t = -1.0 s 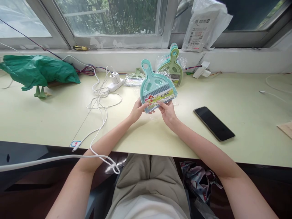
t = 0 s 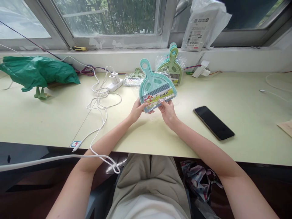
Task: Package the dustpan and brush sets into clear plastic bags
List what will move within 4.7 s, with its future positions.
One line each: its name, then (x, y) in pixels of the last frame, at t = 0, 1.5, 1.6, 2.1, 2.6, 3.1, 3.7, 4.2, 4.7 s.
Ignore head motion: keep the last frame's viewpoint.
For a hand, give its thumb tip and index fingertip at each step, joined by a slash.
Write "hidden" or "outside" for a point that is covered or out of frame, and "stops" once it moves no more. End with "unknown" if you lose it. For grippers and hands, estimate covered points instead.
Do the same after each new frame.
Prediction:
bagged teal dustpan and brush set: (156, 89) (155, 89) (155, 89) (155, 89) (146, 89) (147, 91) (150, 93) (151, 92) (154, 93)
left hand: (150, 103)/(149, 98) (149, 102)/(149, 97) (149, 102)/(148, 97) (150, 103)/(149, 98) (139, 100)/(138, 95) (138, 100)/(140, 99) (144, 104)/(145, 102) (145, 105)/(145, 101) (148, 106)/(147, 101)
right hand: (159, 99)/(163, 94) (160, 98)/(162, 96) (162, 97)/(162, 96) (166, 96)/(162, 95) (167, 95)/(161, 99) (163, 100)/(159, 94) (165, 96)/(163, 98) stops

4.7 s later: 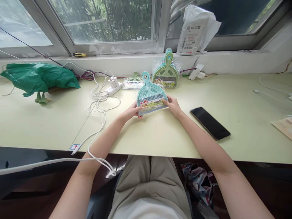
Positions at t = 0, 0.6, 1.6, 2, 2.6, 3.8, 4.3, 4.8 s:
left hand: (145, 108)/(145, 104) (146, 103)/(142, 101) (144, 103)/(139, 104) (142, 101)/(137, 103) (138, 105)/(143, 107) (137, 106)/(143, 101) (139, 102)/(139, 99) (137, 98)/(134, 92)

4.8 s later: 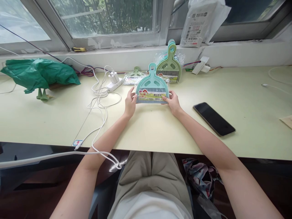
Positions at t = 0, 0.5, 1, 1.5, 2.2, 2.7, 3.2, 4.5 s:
left hand: (137, 93)/(135, 87) (137, 94)/(134, 87) (137, 94)/(133, 89) (139, 97)/(133, 87) (138, 96)/(137, 92) (140, 96)/(138, 95) (141, 97)/(138, 98) (138, 95)/(138, 94)

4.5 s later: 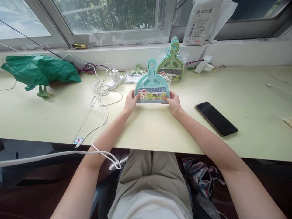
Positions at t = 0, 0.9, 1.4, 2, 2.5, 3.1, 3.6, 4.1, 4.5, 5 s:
bagged teal dustpan and brush set: (152, 86) (151, 87) (151, 88) (152, 87) (168, 74) (169, 69) stops
light green dustpan: (136, 74) (136, 74) (136, 74) (136, 74) (136, 74) (136, 74) (136, 74) (136, 74) (135, 75) (139, 96)
green brush with gray bristles: (136, 75) (136, 75) (136, 75) (136, 75) (136, 75) (136, 75) (136, 75) (136, 75) (135, 75) (139, 97)
clear plastic bag: (134, 77) (134, 77) (134, 77) (134, 77) (134, 77) (134, 77) (134, 77) (134, 77) (134, 77) (138, 99)
colorful paper label card: (133, 79) (133, 79) (133, 79) (133, 79) (133, 79) (133, 79) (133, 79) (133, 79) (133, 79) (137, 102)
left hand: (140, 93)/(140, 92) (139, 94)/(138, 94) (141, 93)/(138, 94) (142, 95)/(140, 95) (136, 93)/(136, 92) (138, 95)/(140, 97) (138, 97)/(141, 98) (137, 96)/(140, 97) (128, 92)/(130, 92) (125, 92)/(127, 91)
right hand: (162, 95)/(163, 93) (163, 96)/(161, 93) (163, 95)/(161, 93) (160, 98)/(163, 94) (175, 85)/(178, 80) (177, 78)/(182, 74) (174, 80)/(184, 72) (158, 85)/(155, 80) (137, 86)/(138, 79) (153, 107)/(143, 102)

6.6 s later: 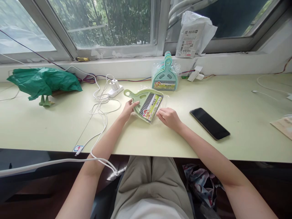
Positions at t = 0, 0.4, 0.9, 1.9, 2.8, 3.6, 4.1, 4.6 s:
light green dustpan: (147, 104) (149, 104) (152, 104) (165, 96) (150, 107) (153, 116) (154, 121) (155, 120)
green brush with gray bristles: (147, 103) (149, 102) (152, 103) (165, 95) (150, 106) (153, 115) (154, 119) hidden
clear plastic bag: (150, 106) (150, 106) (150, 107) (116, 94) (122, 102) stops
colorful paper label card: (152, 107) (154, 108) (159, 108) (171, 102) (169, 103) (201, 101) stops
left hand: (139, 102)/(138, 101) (140, 101)/(139, 102) (143, 111)/(144, 106) (113, 102)/(106, 93) (140, 102)/(142, 104) (147, 107)/(145, 113) (149, 109)/(146, 115) (147, 109)/(146, 115)
right hand: (157, 114)/(157, 117) (159, 107)/(160, 107) (161, 108)/(162, 103) (173, 102)/(175, 99) (169, 102)/(169, 107) (163, 108)/(161, 108) (157, 110)/(158, 114) unknown

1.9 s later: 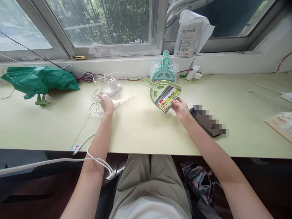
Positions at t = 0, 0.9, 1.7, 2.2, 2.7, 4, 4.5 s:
light green dustpan: (163, 94) (148, 105) (151, 115) (152, 119) (154, 119) (143, 113) (143, 113)
green brush with gray bristles: (163, 94) (148, 105) (151, 114) (152, 117) hidden (172, 115) (172, 115)
clear plastic bag: (114, 92) (120, 100) stops
colorful paper label card: (169, 100) (166, 101) (199, 100) stops
left hand: (112, 101)/(104, 92) (138, 101)/(140, 103) (145, 105)/(143, 112) (148, 107)/(145, 114) (146, 108)/(144, 113) (134, 103)/(137, 103) (133, 102)/(135, 104)
right hand: (171, 100)/(173, 97) (167, 101)/(167, 106) (161, 107)/(159, 107) (155, 108)/(156, 113) unknown

